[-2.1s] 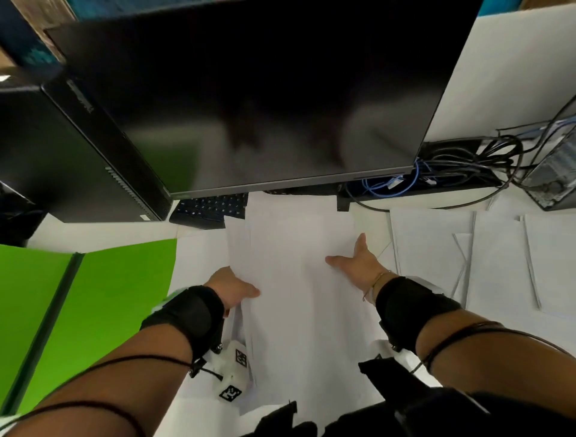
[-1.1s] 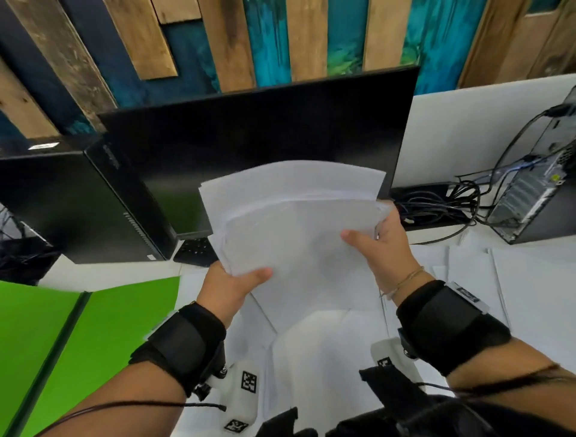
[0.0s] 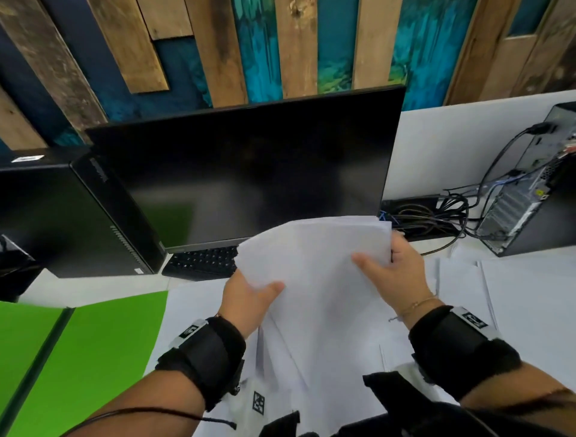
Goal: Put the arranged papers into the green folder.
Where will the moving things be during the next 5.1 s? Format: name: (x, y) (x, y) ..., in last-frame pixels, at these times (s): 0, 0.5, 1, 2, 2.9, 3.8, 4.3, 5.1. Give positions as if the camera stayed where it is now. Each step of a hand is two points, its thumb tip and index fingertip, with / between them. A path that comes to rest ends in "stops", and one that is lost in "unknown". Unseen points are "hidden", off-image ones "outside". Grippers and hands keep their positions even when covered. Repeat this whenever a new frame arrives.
stack of white papers: (320, 293) (281, 241) (206, 340) (249, 322) stops
stack of white papers: (393, 285) (393, 285) (393, 285) (393, 285) (431, 310) (398, 315) (399, 317) (401, 322)
left hand: (282, 278)/(271, 258) (235, 225)/(230, 202) (182, 348)/(180, 341) (355, 333)/(344, 318) (376, 344)/(368, 342) (352, 333)/(348, 327) stops
right hand: (354, 251)/(362, 234) (339, 241)/(340, 222) (270, 305)/(270, 300) (370, 324)/(392, 307) (388, 336)/(370, 297) (421, 302)/(445, 288) (438, 316)/(435, 294) (456, 312)/(445, 305)

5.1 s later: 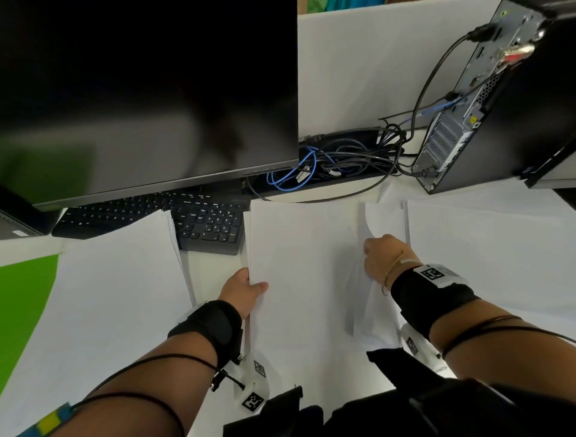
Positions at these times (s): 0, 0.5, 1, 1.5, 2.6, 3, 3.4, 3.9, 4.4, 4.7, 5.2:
stack of white papers: (301, 275) (301, 277) (303, 274) (288, 273) (307, 273) (298, 167) (307, 212) (270, 210) (315, 282) (310, 287) (311, 288)
left hand: (267, 283)/(265, 276) (267, 283)/(264, 276) (268, 283)/(266, 275) (268, 285)/(266, 274) (275, 278)/(271, 257) (259, 217)/(256, 191) (279, 204)/(248, 170) (248, 218)/(240, 208) (289, 269)/(282, 260) (287, 272)/(279, 265) (286, 274)/(278, 267)
right hand: (374, 256)/(367, 248) (356, 258)/(367, 261) (358, 270)/(364, 260) (308, 251)/(317, 250) (326, 250)/(349, 221) (340, 189)/(354, 170) (356, 179)/(380, 153) (415, 254)/(414, 230) (407, 287)/(403, 263) (404, 288)/(404, 267) (388, 273)/(383, 255)

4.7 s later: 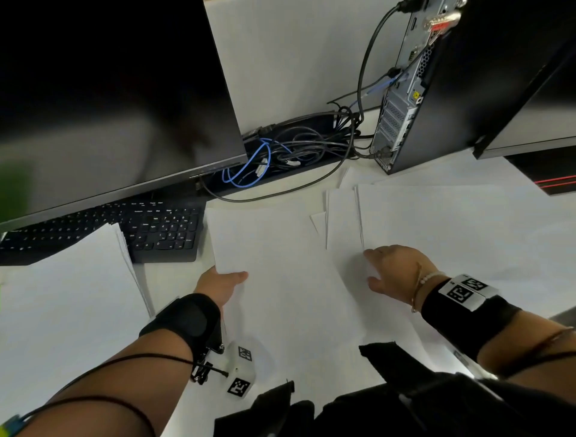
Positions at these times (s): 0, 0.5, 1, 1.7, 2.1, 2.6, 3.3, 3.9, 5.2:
left hand: (248, 272)/(241, 266) (247, 275)/(241, 268) (247, 273)/(241, 264) (247, 273)/(240, 264) (247, 274)/(241, 264) (241, 256)/(237, 266) (246, 269)/(241, 265) (246, 269)/(239, 265) (248, 264)/(242, 265)
right hand: (366, 274)/(365, 252) (350, 260)/(344, 242) (407, 235)/(418, 191) (388, 230)/(398, 191) (410, 148)/(413, 142) (310, 241)/(314, 233) (389, 236)/(415, 192) (391, 231)/(418, 193) (306, 223)/(312, 218)

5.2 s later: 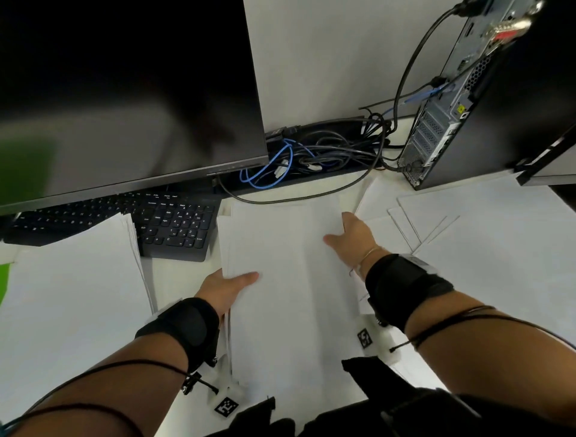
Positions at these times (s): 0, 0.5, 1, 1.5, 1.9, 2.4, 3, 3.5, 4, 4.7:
stack of white papers: (290, 288) (292, 289) (289, 292) (289, 292) (287, 293) (302, 281) (288, 289) (288, 288) (278, 291) (278, 292)
left hand: (259, 272)/(251, 271) (259, 278)/(250, 270) (258, 277)/(250, 269) (258, 276)/(249, 268) (259, 278)/(250, 271) (247, 252)/(244, 265) (260, 275)/(248, 270) stops
right hand: (324, 234)/(330, 230) (443, 285)/(411, 248) (418, 310)/(391, 267) (420, 310)/(401, 266) (445, 201)/(439, 179) (358, 242)/(364, 229) (442, 288)/(449, 276) (378, 246)/(387, 243) (384, 247)/(405, 212) (373, 262)/(377, 218)

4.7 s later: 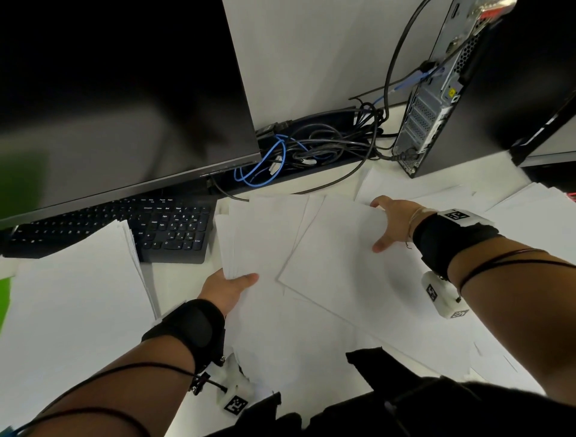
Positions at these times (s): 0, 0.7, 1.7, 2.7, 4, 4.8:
stack of white papers: (279, 288) (276, 287) (250, 195) (246, 266) (214, 229) outside
left hand: (259, 273)/(250, 268) (258, 273)/(250, 268) (213, 234)/(209, 211) (134, 147)/(120, 146) (210, 260)/(199, 239) outside/(18, 347)
right hand: (372, 252)/(374, 208) (378, 222)/(385, 207) (315, 197)/(318, 170) (341, 114)/(376, 130) (294, 235)/(300, 214) (115, 295)/(127, 278)

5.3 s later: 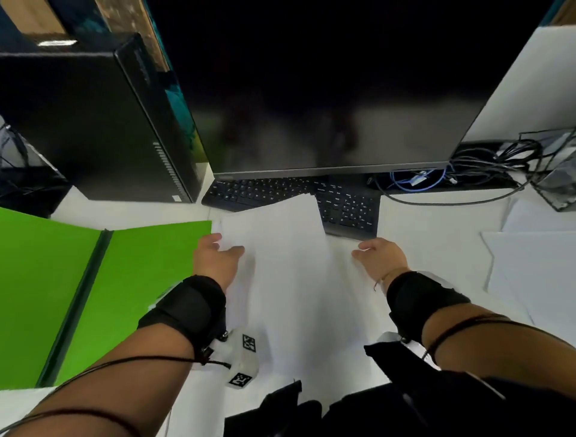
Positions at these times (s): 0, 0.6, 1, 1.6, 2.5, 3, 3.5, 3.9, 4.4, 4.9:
thin bunch of white sheets: (536, 275) (536, 275) (505, 288) (500, 293) (395, 282) (386, 285) (423, 287) (420, 296) (421, 286) (421, 284)
left hand: (241, 245)/(223, 234) (453, 222)/(447, 216) (510, 255)/(500, 251) (534, 253)/(511, 229) (418, 269)/(412, 268) (399, 268)/(395, 266) (424, 281)/(426, 274) (429, 282)/(424, 274) (432, 274)/(426, 269) (435, 272)/(422, 267)
right hand: (356, 251)/(358, 246) outside outside outside (564, 252)/(570, 223) outside (491, 208)/(478, 202) (532, 242)/(511, 214) outside/(575, 259) outside

